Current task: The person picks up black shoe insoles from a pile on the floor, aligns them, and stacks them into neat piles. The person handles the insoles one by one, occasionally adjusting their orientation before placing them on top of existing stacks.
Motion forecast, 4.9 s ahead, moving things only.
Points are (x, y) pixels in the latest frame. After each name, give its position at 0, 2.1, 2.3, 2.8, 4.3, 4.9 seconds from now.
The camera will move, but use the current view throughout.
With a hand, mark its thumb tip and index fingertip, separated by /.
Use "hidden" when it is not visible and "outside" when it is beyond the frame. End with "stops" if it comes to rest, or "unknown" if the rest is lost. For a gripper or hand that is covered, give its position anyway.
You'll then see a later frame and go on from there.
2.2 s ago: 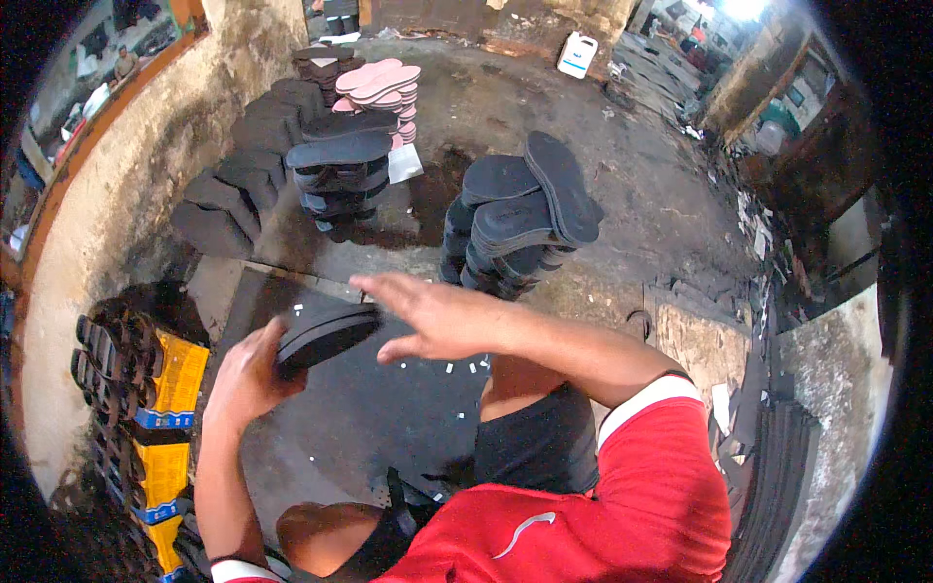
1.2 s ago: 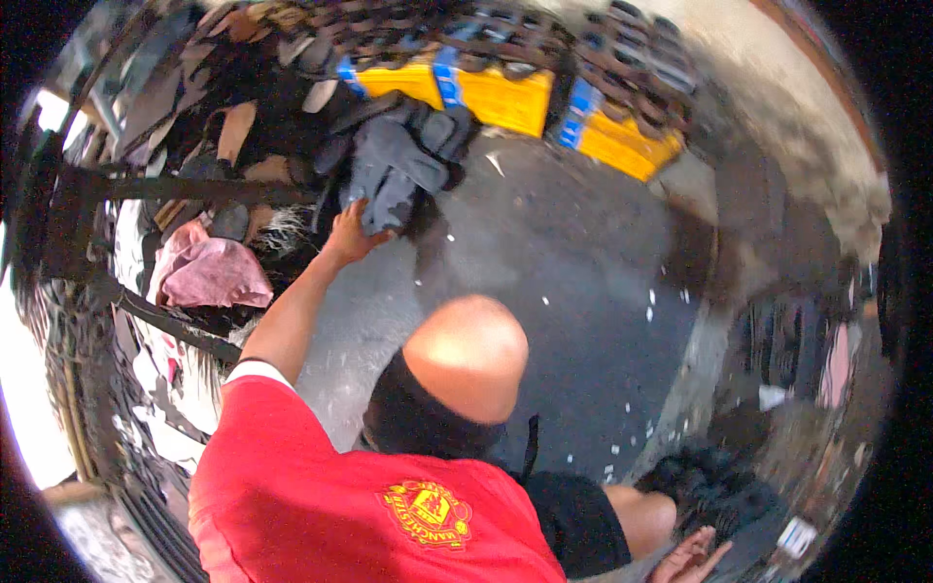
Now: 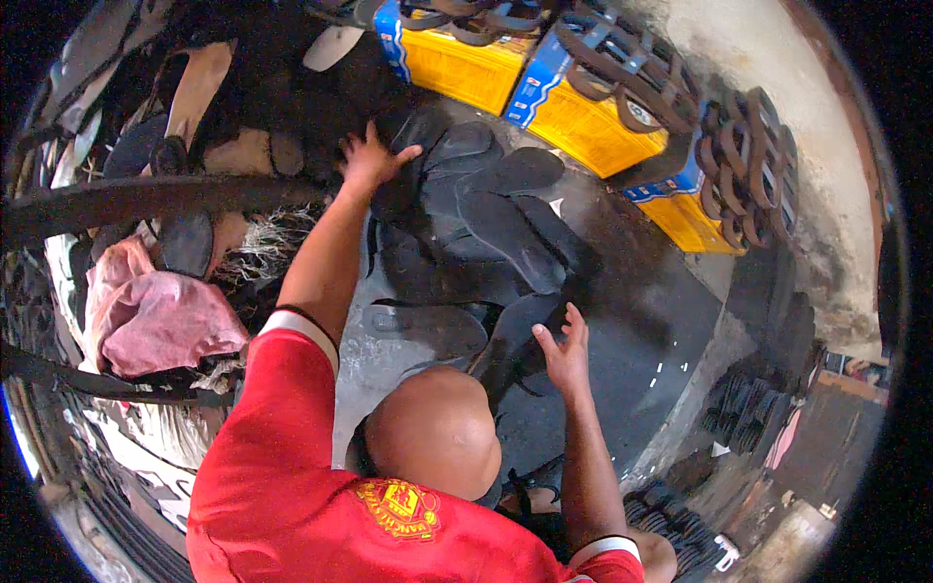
bundle of black insoles: hidden (420, 320) (359, 310) (311, 314) (694, 398) outside
left hand: (423, 145)/(373, 117) (387, 352)/(391, 303) (386, 346)/(340, 305) (343, 350)/(289, 326) (638, 349)/(685, 321) (451, 265)/(427, 210)
right hand: (539, 327)/(571, 306) (523, 322)/(529, 299) (525, 298)/(544, 273) (418, 323)/(434, 280) (674, 423)/(696, 412) outside/(723, 575)

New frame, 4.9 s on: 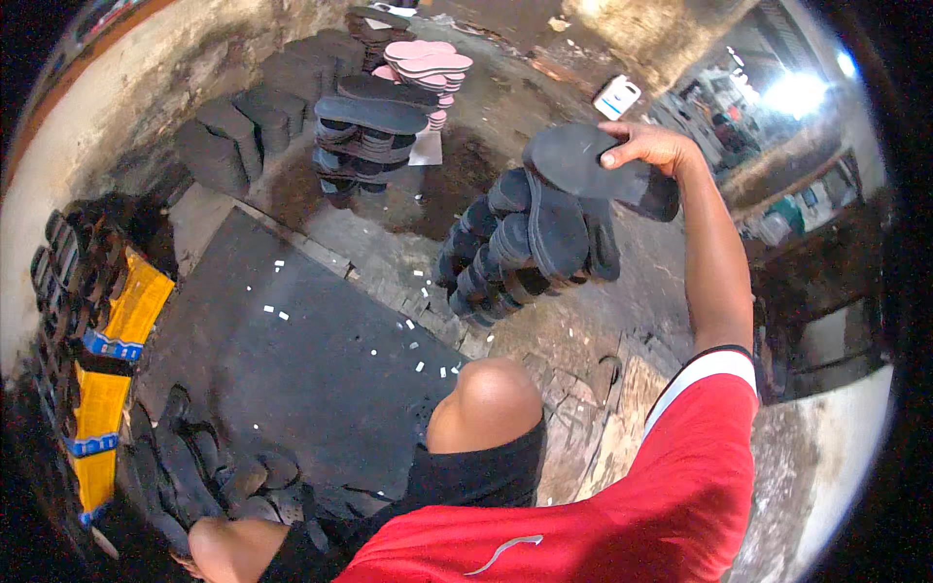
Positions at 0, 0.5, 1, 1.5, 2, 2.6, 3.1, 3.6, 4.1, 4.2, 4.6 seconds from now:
bundle of black insoles: (598, 169) (578, 179) hidden hidden hidden hidden hidden hidden hidden hidden hidden
bundle of black insoles: hidden hidden (190, 453) (219, 433) (230, 386) (243, 413) (252, 407) (207, 405) (193, 386) (265, 302) (583, 210)
left hand: (205, 504)/(177, 511) (216, 531)/(175, 533) (213, 476)/(184, 481) (248, 476)/(209, 446) (188, 440)/(180, 437) (237, 434)/(213, 400) (237, 430)/(220, 394) (221, 429)/(179, 396) (197, 434)/(134, 355) (145, 407)/(73, 346) (150, 449)/(112, 444)
right hand: (607, 164)/(592, 135) (589, 165)/(577, 147) (377, 144)/(352, 116) (225, 465)/(224, 433) (253, 408)/(256, 376) (265, 422)/(248, 387) (275, 415)/(258, 383) (238, 428)/(227, 376) (203, 391)/(192, 325) (337, 278)/(346, 223) (648, 233)/(636, 236)

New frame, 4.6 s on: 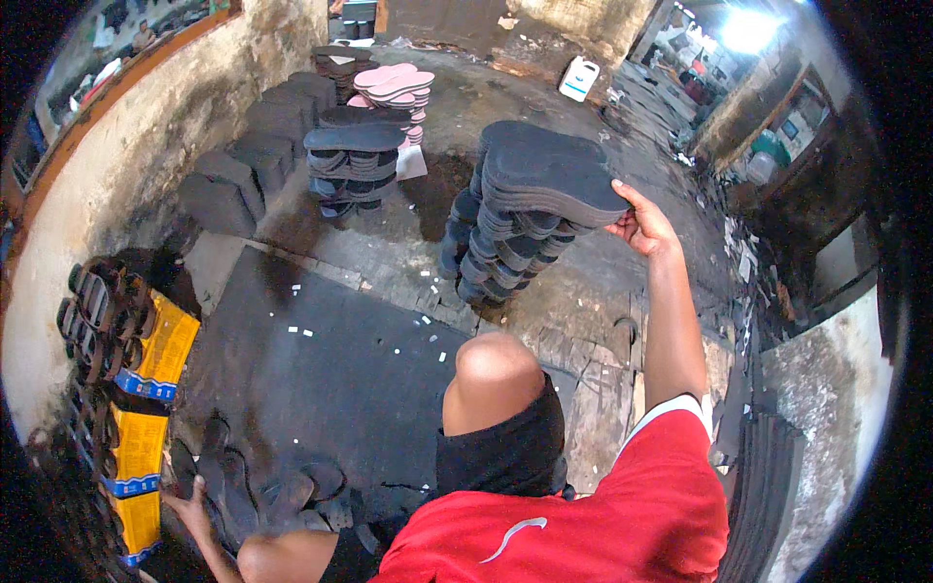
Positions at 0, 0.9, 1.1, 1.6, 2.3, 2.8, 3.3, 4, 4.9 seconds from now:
bundle of black insoles: hidden hidden hidden (265, 430) (295, 400) (272, 553) (263, 514) (288, 463) (291, 460)
left hand: (194, 480)/(155, 480) (339, 547)/(299, 551) (350, 549)/(320, 544) (309, 513)/(283, 483) (262, 536)/(271, 563) (283, 569)/(287, 568) (280, 544)/(252, 552) (288, 488)/(260, 453) (292, 481)/(264, 461)

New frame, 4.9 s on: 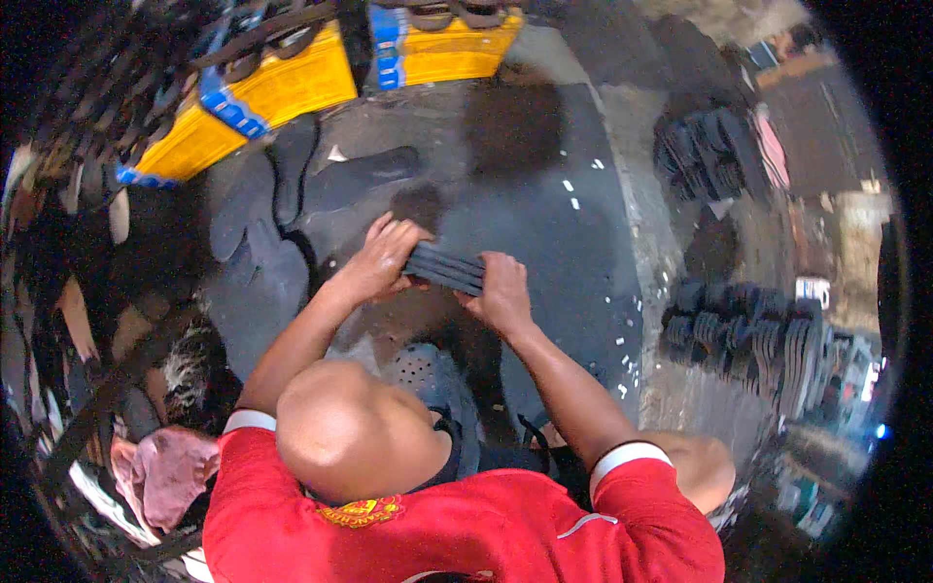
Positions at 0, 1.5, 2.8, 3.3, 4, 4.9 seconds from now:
bundle of black insoles: (445, 268) hidden hidden hidden hidden (805, 375)
bundle of black insoles: hidden (327, 279) (409, 202) (441, 262) (417, 262) (826, 326)
left hand: (424, 286)/(430, 244) (345, 311)/(339, 311) (434, 280)/(380, 221) (417, 280)/(436, 236) (392, 281)/(401, 241) (836, 320)/(824, 320)
right hand: (454, 301)/(475, 262) (805, 236)/(806, 220) (417, 250)/(441, 217) (435, 284)/(453, 240) (430, 289)/(451, 250) (827, 378)/(812, 385)

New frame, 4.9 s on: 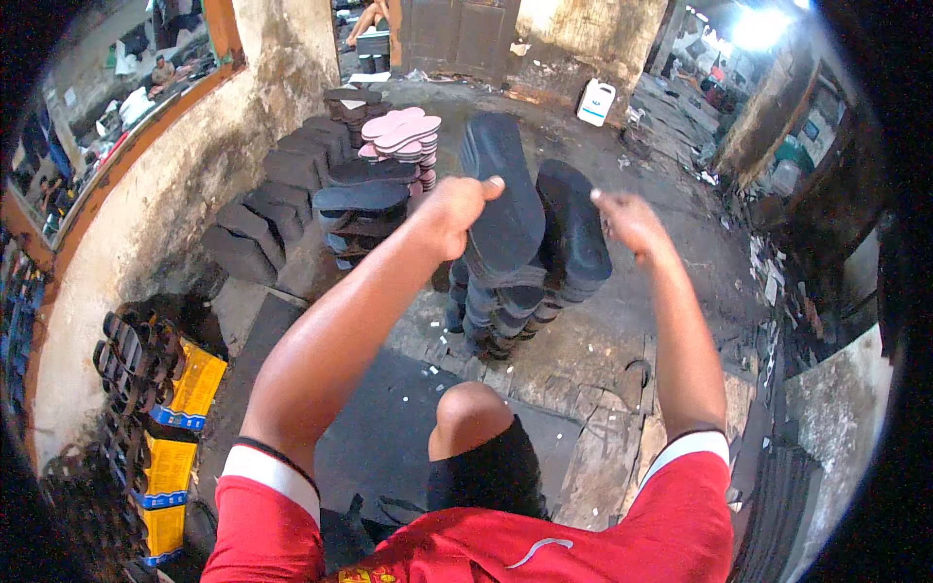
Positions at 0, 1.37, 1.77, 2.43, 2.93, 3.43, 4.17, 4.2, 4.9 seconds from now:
pair of black insoles: (241, 481) (241, 481) (241, 481) (224, 482) (271, 457) (254, 458) (259, 437) (261, 439) (173, 286)
pair of black insoles: (214, 537) (214, 537) (214, 537) (214, 537) (248, 528) (228, 514) (244, 517) (245, 518) (259, 517)
left hand: (496, 181)/(502, 193) (201, 499)/(186, 499) (273, 545)/(244, 542) (239, 507)/(215, 482) (276, 542)/(248, 543) (242, 517)/(239, 527) (260, 513)/(251, 516) (260, 513)/(250, 516) (263, 526)/(258, 534)

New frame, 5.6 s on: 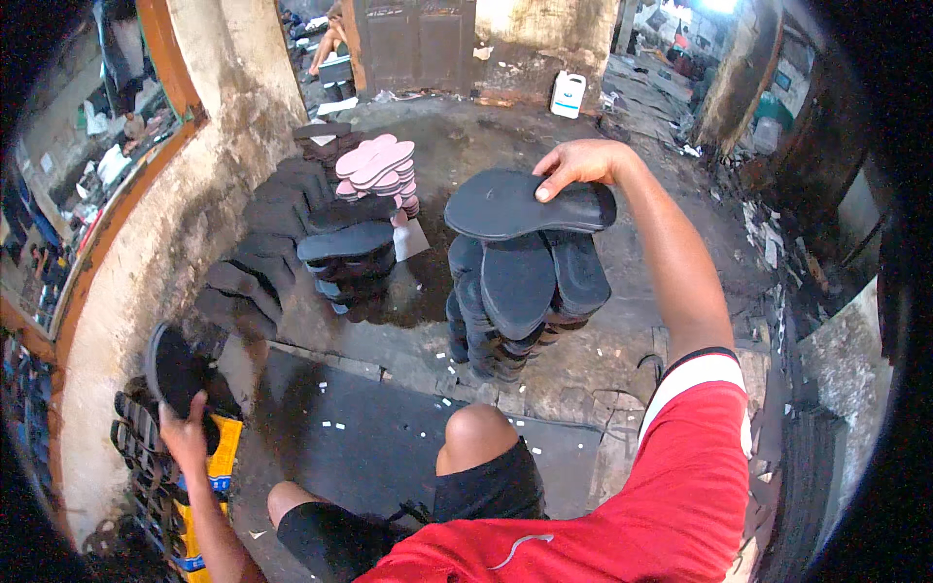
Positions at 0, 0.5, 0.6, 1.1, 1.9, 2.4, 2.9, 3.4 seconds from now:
tall stack of black insoles: (518, 291) (518, 291) (518, 291) (518, 291) (511, 312) (503, 311) (510, 214) (521, 203)
pair of black insoles: (528, 204) (541, 200) (543, 199) (556, 196) (542, 181) (523, 167) hidden hidden
pair of black insoles: (181, 379) (513, 234) (544, 233) (540, 243) (552, 240) (538, 244) hidden hidden
left hand: (198, 399)/(178, 389) (493, 266)/(475, 225) (491, 219)/(470, 201) (455, 210)/(445, 198) (542, 248)/(547, 217) (532, 231)/(536, 205) (544, 141)/(541, 131) (535, 113)/(529, 97)
right hand: (540, 200)/(534, 193) (575, 202)/(564, 186) (607, 201)/(593, 208) (604, 229)/(592, 244) (492, 399)/(521, 382) (485, 382)/(513, 362) (484, 312)/(516, 303) (488, 302)/(521, 295)

